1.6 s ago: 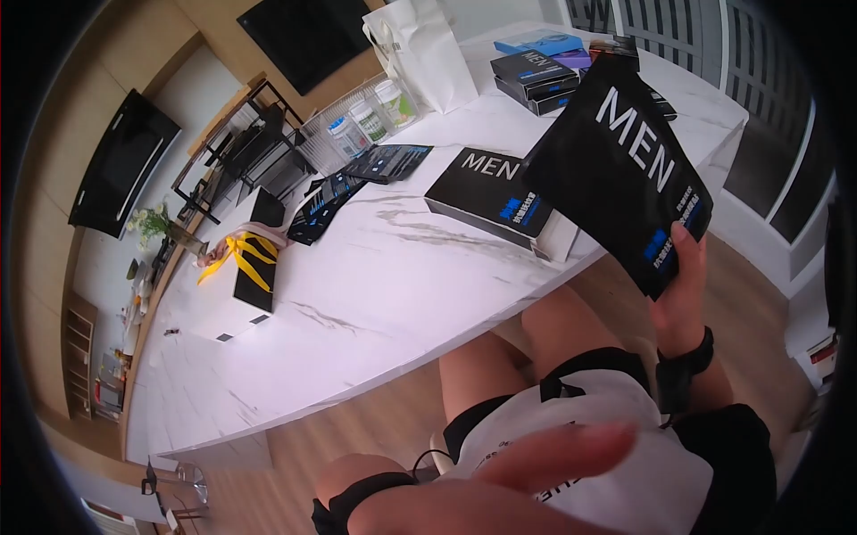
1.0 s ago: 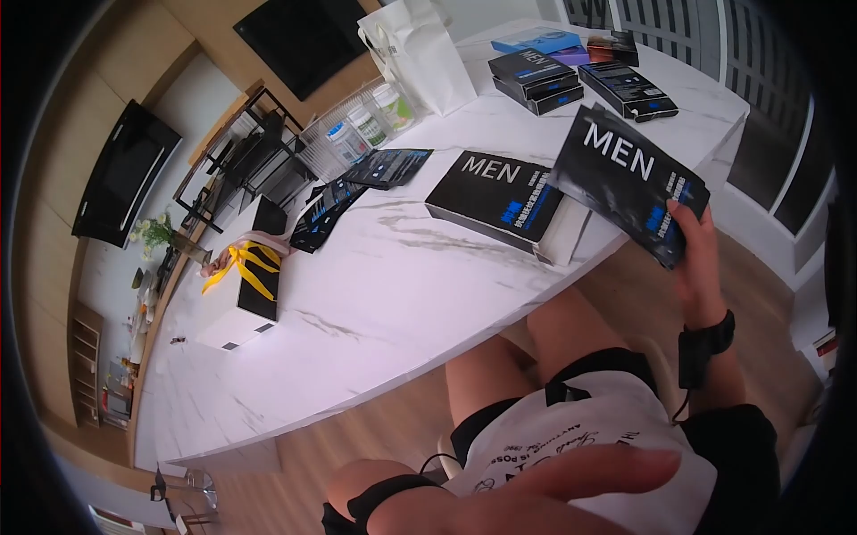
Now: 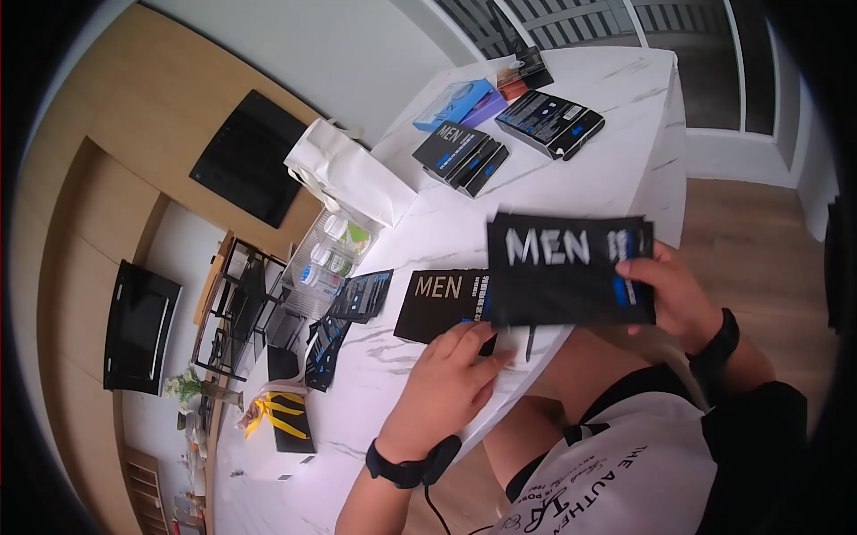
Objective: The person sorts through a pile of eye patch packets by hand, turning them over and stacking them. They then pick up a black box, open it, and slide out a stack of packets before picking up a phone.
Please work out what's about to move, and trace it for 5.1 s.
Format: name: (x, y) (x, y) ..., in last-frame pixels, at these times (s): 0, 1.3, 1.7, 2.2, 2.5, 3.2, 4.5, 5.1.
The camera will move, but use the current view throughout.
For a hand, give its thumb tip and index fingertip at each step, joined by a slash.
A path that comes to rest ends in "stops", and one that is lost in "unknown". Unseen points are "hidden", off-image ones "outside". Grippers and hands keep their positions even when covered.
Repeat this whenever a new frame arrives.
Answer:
stack of black MEN eye patch packets: (570, 270) (549, 294) (546, 298) (510, 293) (453, 291) (362, 299) hidden hidden
black MEN eye patch box: (445, 305) (436, 338) (450, 344) (461, 326) (431, 336) (406, 321) (406, 334) (405, 344)
left hand: (486, 379)/(509, 352) (493, 388)/(499, 381) (450, 409)/(413, 324) (449, 399)/(402, 328) (375, 357)/(368, 336) (342, 358)/(362, 334) (325, 364)/(338, 340) (337, 359)/(354, 335)
right hand: (625, 264)/(615, 247) (574, 277)/(559, 255) (570, 279)/(557, 256) (490, 305)/(487, 268) (442, 306)/(434, 268) (397, 348)/(358, 270) (360, 328)/(336, 289) (424, 447)/(317, 313)

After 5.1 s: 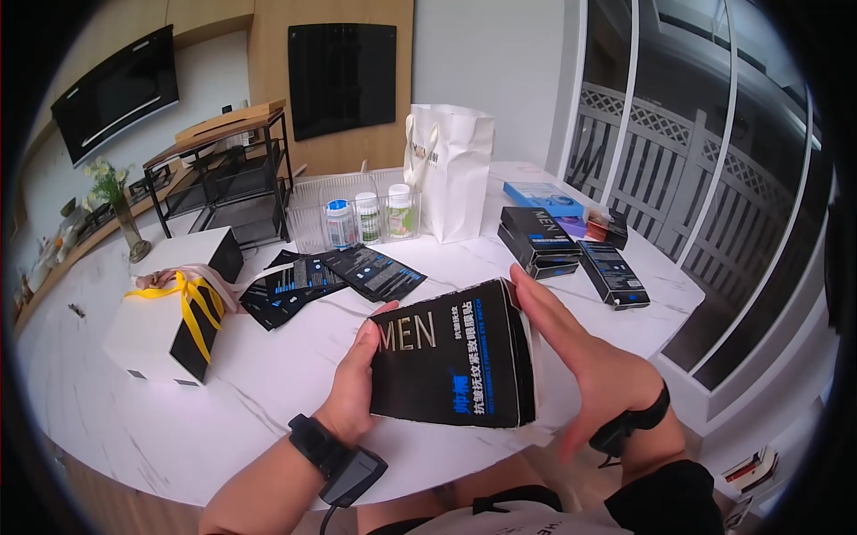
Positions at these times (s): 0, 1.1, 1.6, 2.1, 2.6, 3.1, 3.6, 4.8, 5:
black MEN eye patch box: (449, 357) (433, 321) (441, 324) (450, 336) (452, 343) (454, 345) (449, 361) (544, 220) (541, 220)
left hand: (370, 321)/(398, 310) (358, 322)/(395, 318) (361, 323)/(395, 318) (365, 326)/(389, 314) (359, 321)/(379, 303) unknown
right hand: (553, 465)/(524, 284) (516, 364)/(547, 271) (507, 360)/(551, 268) (524, 322)/(537, 253) (525, 315)/(517, 261) (530, 321)/(520, 264) (528, 328)/(521, 287) (581, 217)/(590, 214) (548, 220)/(548, 214)

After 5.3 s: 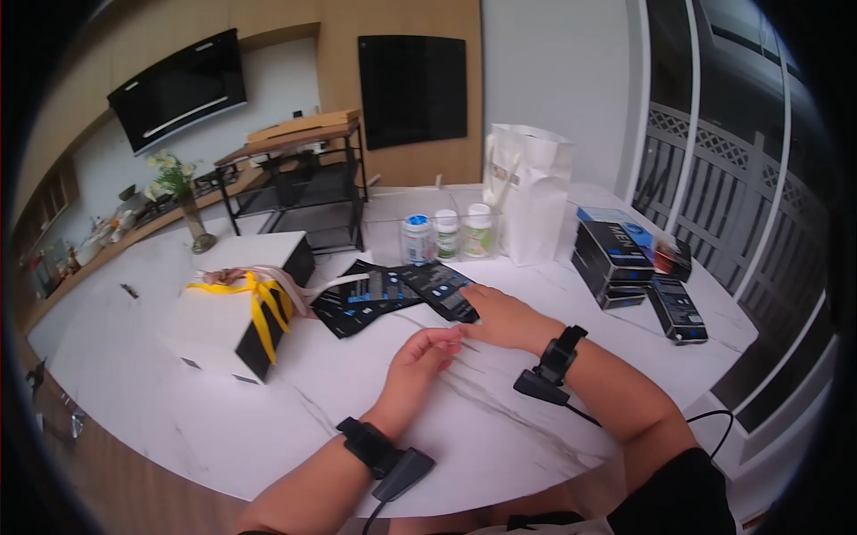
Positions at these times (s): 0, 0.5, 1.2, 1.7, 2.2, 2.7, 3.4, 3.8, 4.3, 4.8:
black MEN eye patch packet: (446, 290) (455, 289) (472, 292) (517, 249) (497, 359) (504, 382) (502, 378) (488, 348) (493, 349) (490, 318)
pile of black eye patch packets: (363, 297) (363, 297) (420, 316) (468, 308) (427, 305) stops
left hand: (445, 344)/(457, 336) (394, 310)/(396, 295) (446, 316)/(425, 289) (458, 306)/(458, 296) (488, 358)/(485, 346) (487, 349)/(485, 343) (488, 346)/(488, 342) (481, 341)/(480, 334) (485, 343)/(486, 333) (483, 336)/(476, 325)
right hand: (459, 335)/(464, 302) (464, 325)/(464, 307) (457, 328)/(464, 296) (558, 262)/(535, 276) (521, 306)/(504, 307) (512, 326)/(510, 330) (517, 325)/(514, 327) (516, 328)/(504, 319) (515, 339)/(506, 322) (508, 333)/(499, 317)

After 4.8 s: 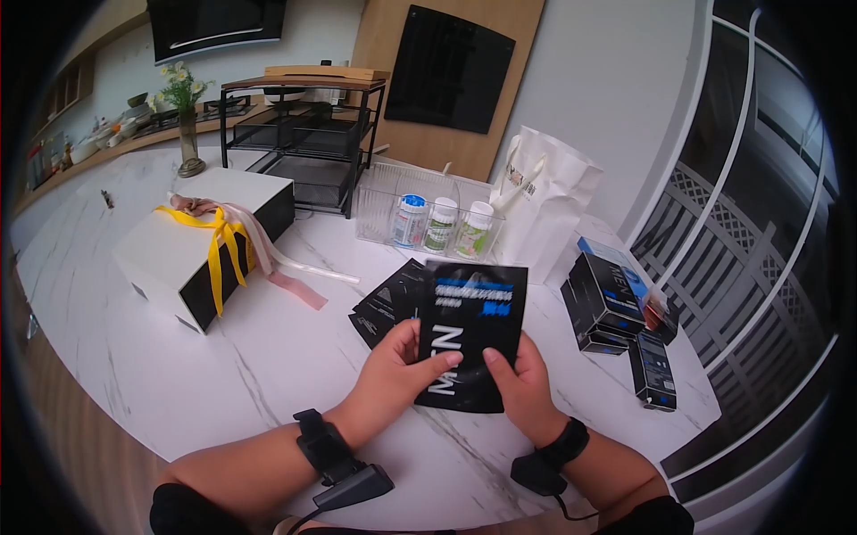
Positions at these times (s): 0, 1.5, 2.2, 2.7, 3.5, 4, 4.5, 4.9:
black MEN eye patch packet: (470, 336) (506, 312) (462, 343) (477, 395) (464, 394) (466, 397) (469, 376) (472, 371)
left hand: (456, 352)/(450, 336) (471, 387)/(466, 379) (444, 339)/(452, 331) (469, 375)/(484, 360) (457, 355)/(457, 344) (457, 360)/(459, 353) (457, 348)/(458, 342) (451, 351)/(445, 355)
right hand: (483, 355)/(478, 334) (522, 335)/(514, 312) (486, 361)/(474, 339) (479, 364)/(463, 330) (499, 346)/(485, 342) (501, 367)/(494, 360) (493, 353)/(482, 338) (496, 360)/(487, 341)

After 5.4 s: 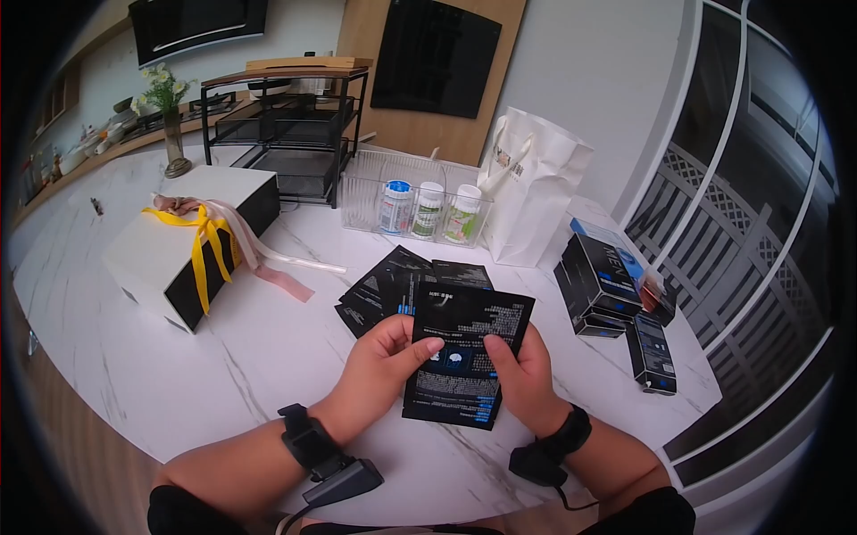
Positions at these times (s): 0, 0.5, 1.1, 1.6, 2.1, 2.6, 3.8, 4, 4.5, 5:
black MEN eye patch packet: (463, 353) (462, 321) (462, 324) (484, 298) (490, 286) (437, 334) (448, 438) (448, 437) (447, 451) (447, 451)
black MEN eye patch packet: (463, 273) (463, 273) (463, 273) (463, 273) (463, 273) (463, 273) (499, 267) (495, 265) (473, 294) (448, 296)
left hand: (440, 341)/(433, 344) (434, 338)/(433, 333) (432, 339)/(430, 334) (447, 360)/(442, 351) (448, 361)/(440, 355) (410, 315)/(411, 302) (441, 420)/(442, 368) (450, 409)/(445, 353) (439, 369)/(422, 332) (417, 318)/(419, 299)
right hand: (488, 342)/(479, 321) (505, 325)/(493, 308) (486, 344)/(477, 327) (520, 310)/(502, 299) (502, 324)/(493, 307) (462, 374)/(447, 333) (536, 289)/(531, 280) (538, 292)/(533, 280) (509, 312)/(504, 295) (480, 350)/(464, 329)

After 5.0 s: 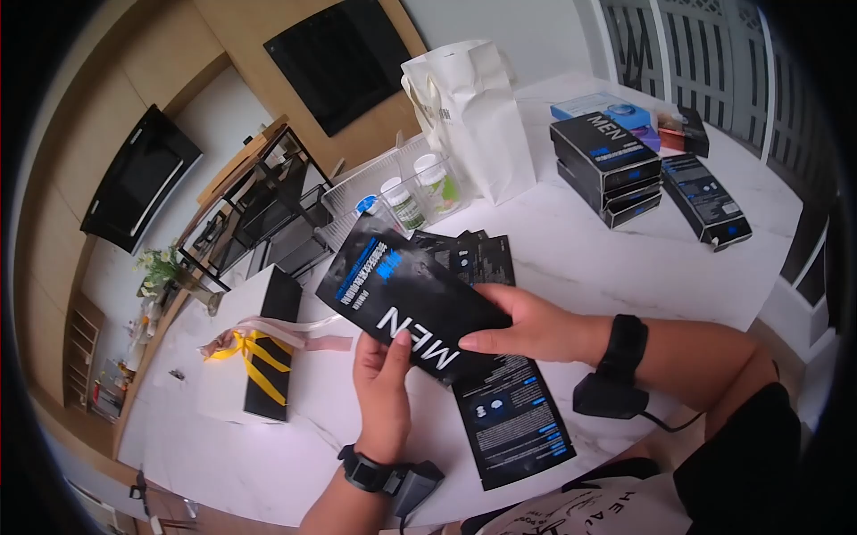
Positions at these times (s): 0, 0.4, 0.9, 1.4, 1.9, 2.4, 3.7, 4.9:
black MEN eye patch packet: (412, 301) (450, 322) (467, 342) (501, 361) (512, 364) (468, 374) (468, 380) (444, 338)
left hand: (401, 333)/(400, 313) (435, 353)/(433, 334) (425, 351)/(430, 340) (425, 357)/(443, 348) (435, 378)/(442, 363) (428, 349)/(438, 336) (426, 348)/(429, 331) (428, 350)/(424, 332)
right hand: (464, 337)/(452, 317) (473, 294)/(460, 279) (467, 291)/(452, 286) (478, 305)/(459, 304) (484, 289)/(469, 277) (459, 316)/(454, 310) (478, 319)/(478, 322) (474, 336)/(475, 315)

